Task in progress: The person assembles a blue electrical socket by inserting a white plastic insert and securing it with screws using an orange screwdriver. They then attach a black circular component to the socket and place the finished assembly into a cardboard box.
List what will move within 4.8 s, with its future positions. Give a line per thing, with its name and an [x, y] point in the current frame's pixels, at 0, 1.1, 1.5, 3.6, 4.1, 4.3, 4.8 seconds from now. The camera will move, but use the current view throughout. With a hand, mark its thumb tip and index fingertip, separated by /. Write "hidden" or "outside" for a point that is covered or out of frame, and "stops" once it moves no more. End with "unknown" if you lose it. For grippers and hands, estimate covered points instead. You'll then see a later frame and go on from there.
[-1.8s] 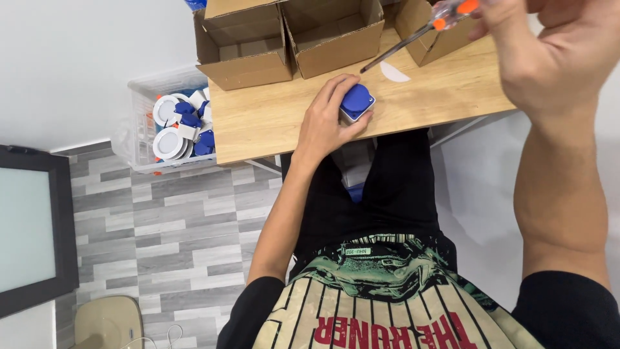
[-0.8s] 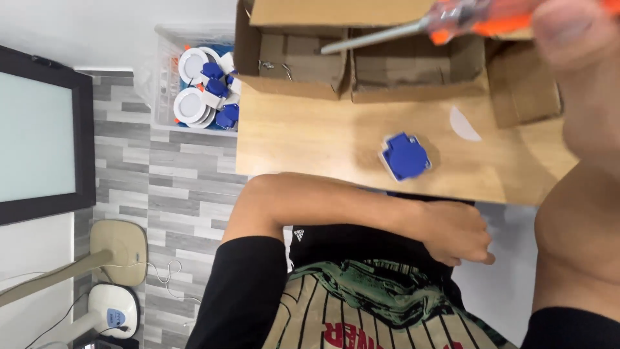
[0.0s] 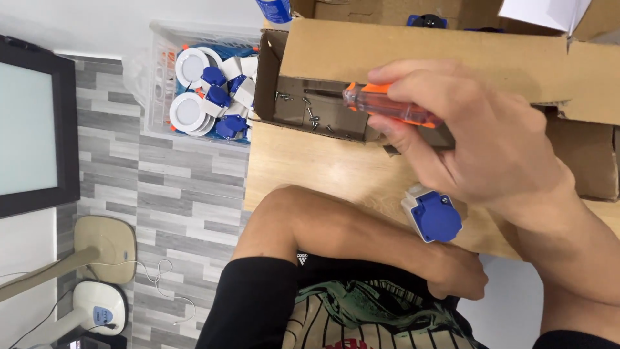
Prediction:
orange-handled screwdriver: [360, 98] [390, 95] [511, 94] hidden hidden hidden outside
small silver screw: hidden hidden [327, 120] hidden [572, 315] [544, 321] [513, 328]
left hand: [443, 282]/[446, 281] [441, 282]/[447, 281] [455, 308]/[471, 301] unknown
right hand: [383, 113]/[390, 89] [414, 112]/[434, 81] outside unknown

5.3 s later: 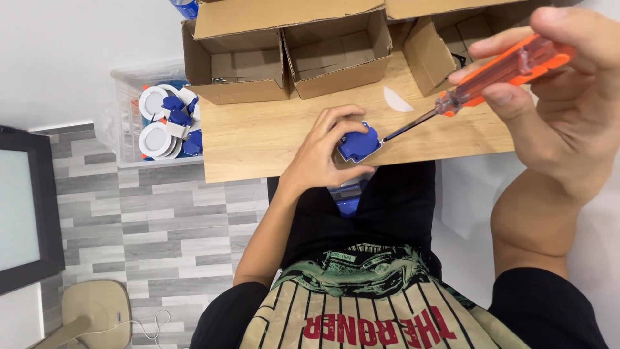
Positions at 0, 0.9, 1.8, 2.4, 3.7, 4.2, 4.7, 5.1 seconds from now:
orange-handled screwdriver: [453, 101] [423, 100] [421, 110] [426, 111] [421, 112] [421, 115] [417, 114] [415, 127]
right hand: [494, 82]/[545, 20] [411, 104]/[480, 17] [415, 120]/[464, 32] [454, 114]/[461, 35] [414, 124]/[460, 40] [450, 115]/[453, 54] [405, 120]/[445, 52] [438, 132]/[432, 87]

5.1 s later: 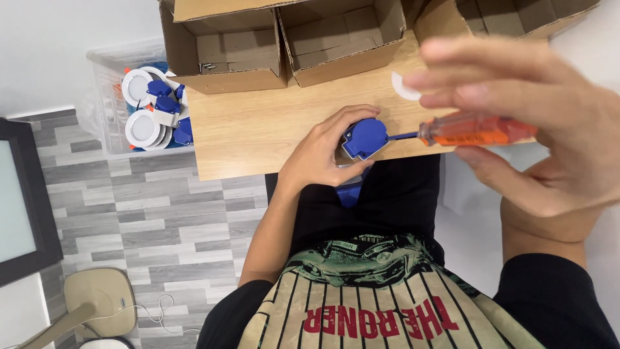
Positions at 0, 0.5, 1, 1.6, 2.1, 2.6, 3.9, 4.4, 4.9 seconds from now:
orange-handled screwdriver: [434, 133] [433, 126] [428, 121] [426, 119] [473, 109] [368, 26] [267, 58] [338, 42] [425, 110]
small silver screw: [387, 138] [389, 137] [389, 137] [387, 138] [388, 139] hidden hidden [363, 110] [360, 116]
small silver screw: hidden hidden hidden hidden hidden hidden [193, 50] [208, 38] [286, 96]
left hand: [374, 160]/[377, 116] [376, 161]/[377, 115] [374, 162]/[377, 115] [376, 163]/[376, 116] [377, 164]/[378, 115] [381, 159]/[370, 105] [372, 149]/[359, 110] [356, 156]/[336, 103] [285, 132]/[267, 107]
right hand: [458, 137]/[460, 90] [414, 143]/[458, 115] [412, 134]/[458, 67] [405, 129]/[459, 59] [545, 117]/[497, 75] [421, 34]/outside [305, 72]/[295, 54] [398, 51]/[415, 22] [494, 129]/[512, 109]

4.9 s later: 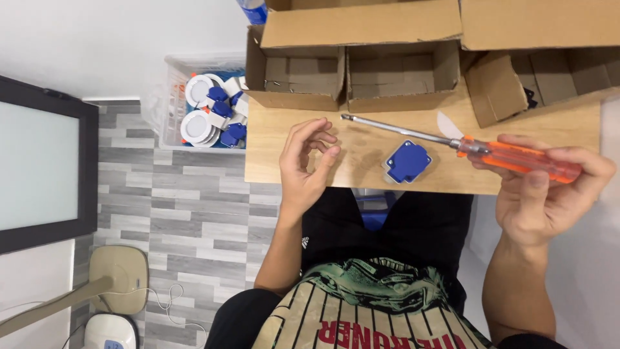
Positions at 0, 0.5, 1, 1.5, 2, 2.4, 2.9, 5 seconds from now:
orange-handled screwdriver: [471, 147] [464, 186] [472, 189] [479, 189] [533, 216] [558, 200] [514, 175] [480, 174]
blue and white electrical socket: [407, 162] [407, 162] [407, 162] [407, 162] [404, 164] [401, 167] [401, 174] [404, 174]
small silver screw: [408, 143] [408, 143] [408, 143] [408, 143] [404, 146] [398, 153] [392, 161] [394, 162]
small silver screw: [344, 116] [353, 164] [348, 166] [357, 177] [406, 231] [423, 195] [422, 179] [429, 176]
left hand: [337, 148]/[326, 124] [354, 167]/[355, 159] [348, 172]/[344, 165] [358, 182]/[353, 177] [398, 189]/[409, 162] [404, 190]/[414, 157] [416, 204]/[412, 155] [419, 205]/[416, 155]
right hand: [538, 174]/[558, 158] [523, 204]/[534, 190] [532, 205]/[541, 193] [532, 195]/[542, 184] outside/[579, 185] outside [600, 183]/[559, 148] [441, 176]/[546, 171]

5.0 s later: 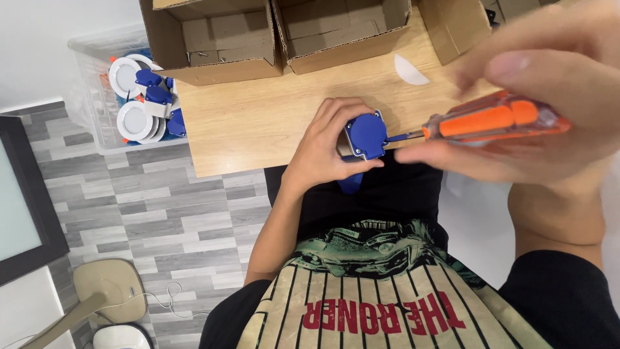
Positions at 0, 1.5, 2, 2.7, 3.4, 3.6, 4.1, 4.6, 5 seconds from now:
orange-handled screwdriver: [441, 129] [433, 129] [440, 139] [436, 140] [434, 135] [431, 138] [438, 123] [486, 115] [474, 88]
small silver screw: [385, 142] [387, 140] [387, 140] [394, 141] [404, 140] [405, 139] [410, 136] [385, 137] hidden
left hand: [385, 167]/[373, 112] [384, 168]/[372, 112] [383, 168]/[371, 112] [384, 167]/[371, 113] [387, 166]/[372, 113] [387, 163]/[373, 113] [390, 163]/[372, 110] [388, 163]/[371, 110] [378, 163]/[357, 110]
right hand: [399, 138]/[515, 113] [424, 150]/[467, 76] [438, 181]/[470, 113] [424, 162]/[460, 107] [430, 163]/[457, 105] [417, 144]/[446, 102] [429, 162]/[466, 88] [559, 115]/[551, 96] [515, 72]/[594, 48]

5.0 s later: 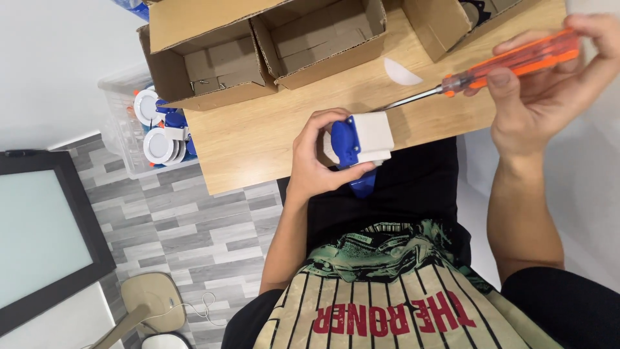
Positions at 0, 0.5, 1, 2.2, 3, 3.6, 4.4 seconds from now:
orange-handled screwdriver: [457, 83] [370, 109] [368, 110] [359, 109] stops
blue and white electrical socket: [359, 140] [346, 137] [344, 139] [341, 145] [350, 140] [354, 142] [358, 135]
left hand: [372, 166]/[345, 117] [364, 157]/[339, 110] [360, 164]/[325, 113] [352, 167]/[331, 121] [362, 166]/[345, 122] [362, 163]/[349, 117] [359, 156]/[352, 121]
right hand: [498, 62]/[575, 28] [397, 109]/[414, 89] [394, 109]/[400, 94] [380, 151]/[368, 107] [375, 170]/[373, 101] [375, 159]/[376, 112] [382, 159]/[382, 106]

